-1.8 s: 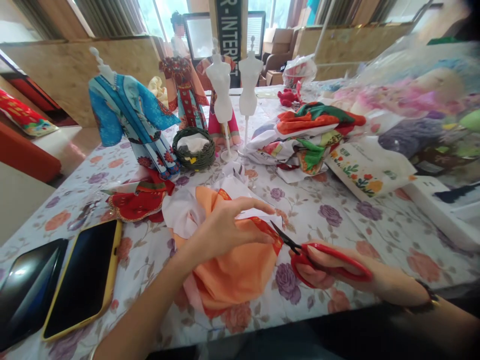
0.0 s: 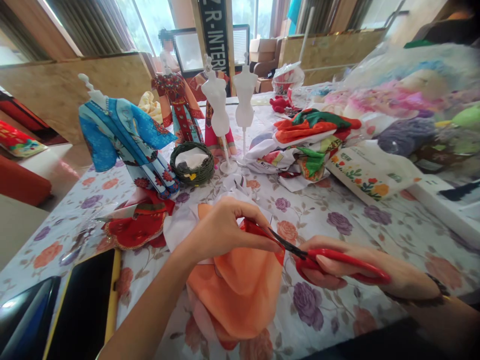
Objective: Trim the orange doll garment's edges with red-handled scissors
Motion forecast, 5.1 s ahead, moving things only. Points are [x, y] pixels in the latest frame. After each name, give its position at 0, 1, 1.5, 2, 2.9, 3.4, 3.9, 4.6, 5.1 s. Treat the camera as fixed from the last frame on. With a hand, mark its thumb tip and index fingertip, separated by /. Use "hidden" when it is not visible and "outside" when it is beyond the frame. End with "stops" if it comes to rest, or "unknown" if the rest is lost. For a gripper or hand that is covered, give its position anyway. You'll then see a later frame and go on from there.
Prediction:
red-handled scissors: [315, 259] [314, 264] [315, 265] [317, 266] [316, 267] [316, 269] [316, 269] [311, 269] [320, 274]
left hand: [282, 251]/[273, 242] [281, 257]/[275, 247] [281, 256]/[278, 248] [284, 262]/[270, 248] [283, 260]/[280, 250] [284, 262]/[277, 252] [282, 260]/[280, 251] [282, 265]/[276, 254] [287, 267]/[281, 254]
right hand: [314, 257]/[330, 277] [317, 265]/[308, 284] unknown

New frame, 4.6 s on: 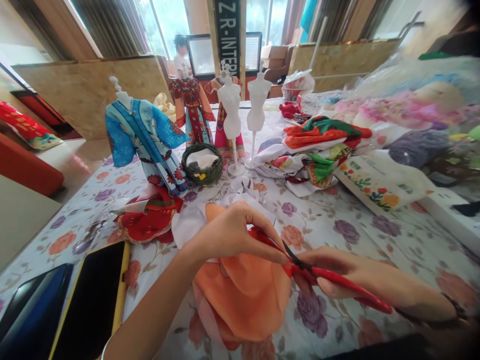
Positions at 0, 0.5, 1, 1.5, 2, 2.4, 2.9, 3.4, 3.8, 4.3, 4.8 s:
red-handled scissors: [318, 273] [329, 278] [329, 278] [328, 275] [325, 277] [325, 278] [324, 279] [322, 279] [320, 279] [322, 279] [325, 283]
left hand: [291, 266]/[284, 255] [296, 268]/[289, 255] [300, 274]/[297, 261] [296, 267]/[291, 256] [293, 267]/[285, 257] [293, 267]/[283, 257] [290, 267]/[278, 258] [290, 270]/[278, 259] [288, 271]/[280, 259] [279, 264]/[277, 252] [283, 264]/[283, 254]
right hand: [305, 284]/[294, 282] [326, 283]/[323, 305] [324, 285]/[337, 311] [332, 278]/[321, 296] [319, 274]/[345, 307] [321, 279]/[317, 309] [320, 282]/[313, 305] [315, 277]/[340, 304] [314, 276]/[333, 305] [317, 277]/[327, 305] [319, 279]/[343, 311]

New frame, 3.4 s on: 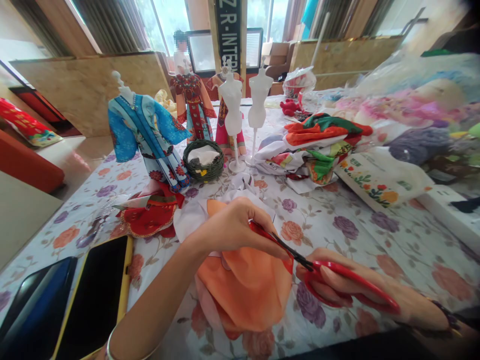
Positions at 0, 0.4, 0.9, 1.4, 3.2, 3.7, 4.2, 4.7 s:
left hand: [290, 261]/[278, 251] [288, 261]/[280, 251] [279, 255]/[278, 244] [283, 255]/[283, 246] [295, 254]/[287, 245] [294, 254]/[287, 243] [294, 256]/[286, 244] [297, 260]/[291, 248]
right hand: [314, 268]/[338, 294] [313, 266]/[331, 294] [316, 267]/[325, 294] [318, 269]/[340, 299] [326, 267]/[348, 303] [320, 267]/[343, 300] [362, 284]/[355, 315] [341, 271]/[349, 320]

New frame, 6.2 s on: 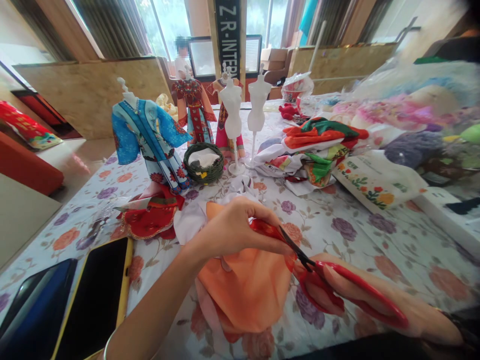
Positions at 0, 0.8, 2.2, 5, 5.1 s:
left hand: [297, 256]/[288, 244] [295, 256]/[287, 244] [284, 246]/[282, 235] [285, 246]/[278, 239] [284, 245]/[278, 238]

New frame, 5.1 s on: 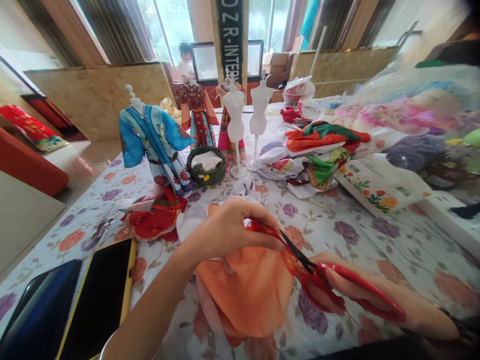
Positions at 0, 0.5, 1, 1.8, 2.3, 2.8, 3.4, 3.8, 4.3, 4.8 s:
red-handled scissors: [322, 273] [307, 248] [301, 246] [296, 242] [296, 242] [295, 243] [291, 237] stops
orange doll garment fabric: [243, 272] [237, 262] [240, 260] [241, 250] [237, 259] [236, 260] [234, 255] [234, 255] [234, 251] [235, 250]
left hand: [287, 248]/[280, 241] [279, 231]/[274, 218] [282, 241]/[275, 234] [275, 237]/[272, 227] [273, 230]/[272, 222] [272, 234]/[266, 229] [269, 233]/[265, 228] [267, 231]/[263, 226] stops
right hand: [316, 267]/[334, 298] [302, 256]/[316, 274] [296, 264]/[306, 262] [289, 258]/[302, 260] [292, 249]/[296, 261] [293, 246]/[297, 267] [289, 237]/[292, 259] [293, 236]/[292, 251] [292, 236]/[278, 248] [291, 235]/[285, 253]

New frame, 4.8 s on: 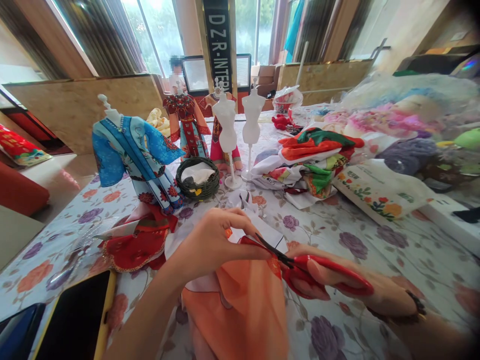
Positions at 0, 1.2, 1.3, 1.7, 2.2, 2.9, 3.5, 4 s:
red-handled scissors: [301, 267] [303, 270] [303, 270] [301, 272] [301, 272] [301, 274] [307, 268] [322, 257]
orange doll garment fabric: [235, 288] [234, 292] [235, 292] [234, 292] [233, 294] [232, 296] [231, 301] [236, 291]
left hand: [271, 260]/[268, 251] [273, 263]/[270, 256] [273, 262]/[270, 255] [272, 263]/[269, 256] [273, 261]/[268, 255] [273, 262]/[266, 257] [268, 257]/[266, 234] [247, 239]/[251, 251]
right hand: [301, 263]/[296, 285] [322, 283]/[287, 279] [326, 279]/[289, 281] [307, 270]/[285, 286] [299, 270]/[286, 284] [301, 274]/[289, 286] [311, 267]/[290, 277] [348, 272]/[305, 272]

